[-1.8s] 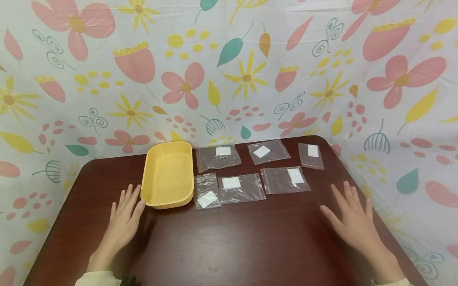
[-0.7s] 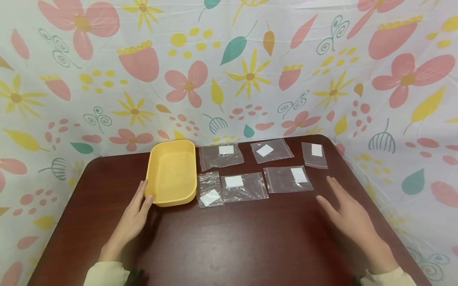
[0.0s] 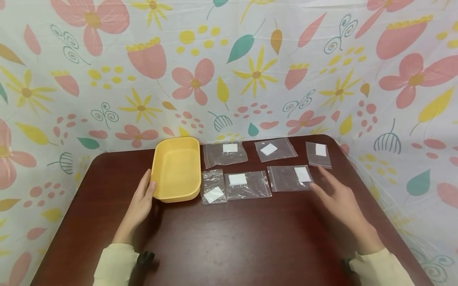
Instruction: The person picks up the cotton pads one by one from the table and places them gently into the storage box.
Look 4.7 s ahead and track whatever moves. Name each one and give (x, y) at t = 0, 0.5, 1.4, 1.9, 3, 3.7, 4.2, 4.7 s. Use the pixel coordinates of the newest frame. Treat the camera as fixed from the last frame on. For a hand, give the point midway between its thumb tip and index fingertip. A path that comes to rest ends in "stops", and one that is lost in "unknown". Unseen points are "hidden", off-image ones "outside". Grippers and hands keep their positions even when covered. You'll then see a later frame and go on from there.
cotton pad in clear zip bag: (291, 178) (291, 178) (291, 178) (288, 178) (286, 177) (287, 177) (286, 175) (287, 168)
right hand: (322, 175) (317, 172) (301, 169) (295, 168) (295, 171) (296, 170) (293, 168) (292, 160)

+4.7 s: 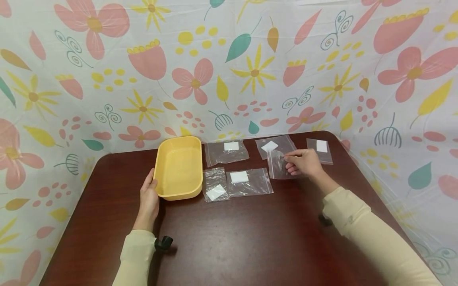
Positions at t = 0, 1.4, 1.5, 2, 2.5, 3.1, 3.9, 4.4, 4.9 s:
cotton pad in clear zip bag: (287, 164) (284, 149) (282, 149) (268, 150) (244, 153) (216, 157) (177, 166) (169, 167) (168, 174)
right hand: (292, 157) (290, 139) (288, 139) (273, 140) (249, 143) (220, 145) (184, 153) (176, 156) (176, 163)

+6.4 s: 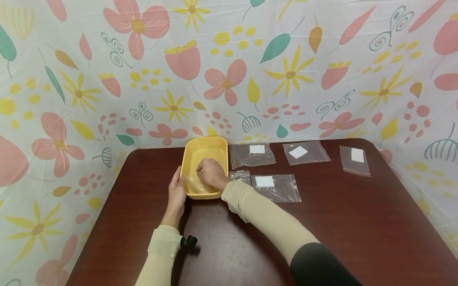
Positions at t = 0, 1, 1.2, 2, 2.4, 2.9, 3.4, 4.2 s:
cotton pad in clear zip bag: (276, 188) (276, 188) (276, 188) (276, 188) (276, 188) (276, 188) (276, 188) (285, 193)
right hand: (204, 172) (214, 168) (221, 166) (261, 168) (281, 172) (292, 177) (289, 181) (287, 181)

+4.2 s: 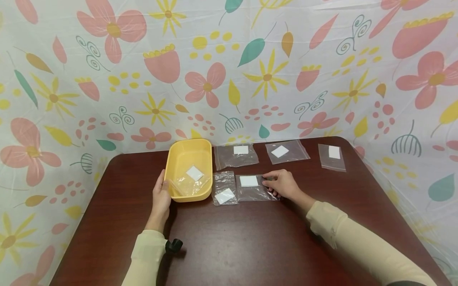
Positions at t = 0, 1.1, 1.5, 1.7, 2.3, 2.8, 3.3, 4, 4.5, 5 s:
cotton pad in clear zip bag: (258, 188) (257, 187) (258, 188) (258, 188) (258, 189) (260, 186) (263, 180) (265, 169) (267, 164) (265, 162)
right hand: (269, 180) (269, 181) (270, 181) (269, 181) (269, 180) (271, 176) (272, 169) (273, 156) (273, 151) (272, 149)

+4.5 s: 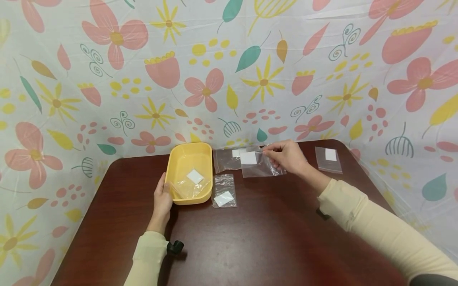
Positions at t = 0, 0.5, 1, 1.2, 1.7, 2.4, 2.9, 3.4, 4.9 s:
cotton pad in clear zip bag: (263, 163) (261, 161) (253, 161) (247, 161) (227, 162) (198, 169) (193, 181) (192, 177) (195, 174)
right hand: (270, 153) (269, 151) (261, 151) (255, 151) (232, 151) (204, 158) (196, 163) (194, 171) (231, 185)

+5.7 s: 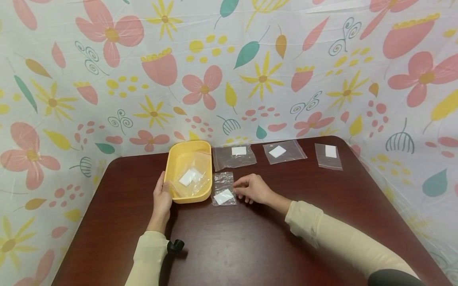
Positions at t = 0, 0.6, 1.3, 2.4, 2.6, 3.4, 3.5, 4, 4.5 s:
cotton pad in small zip bag: (224, 189) (223, 188) (222, 188) (224, 189) (224, 190) (227, 187) (228, 186) (229, 178) (230, 175)
right hand: (240, 189) (238, 189) (237, 191) (238, 192) (238, 191) (242, 186) (242, 186) (244, 178) (244, 175)

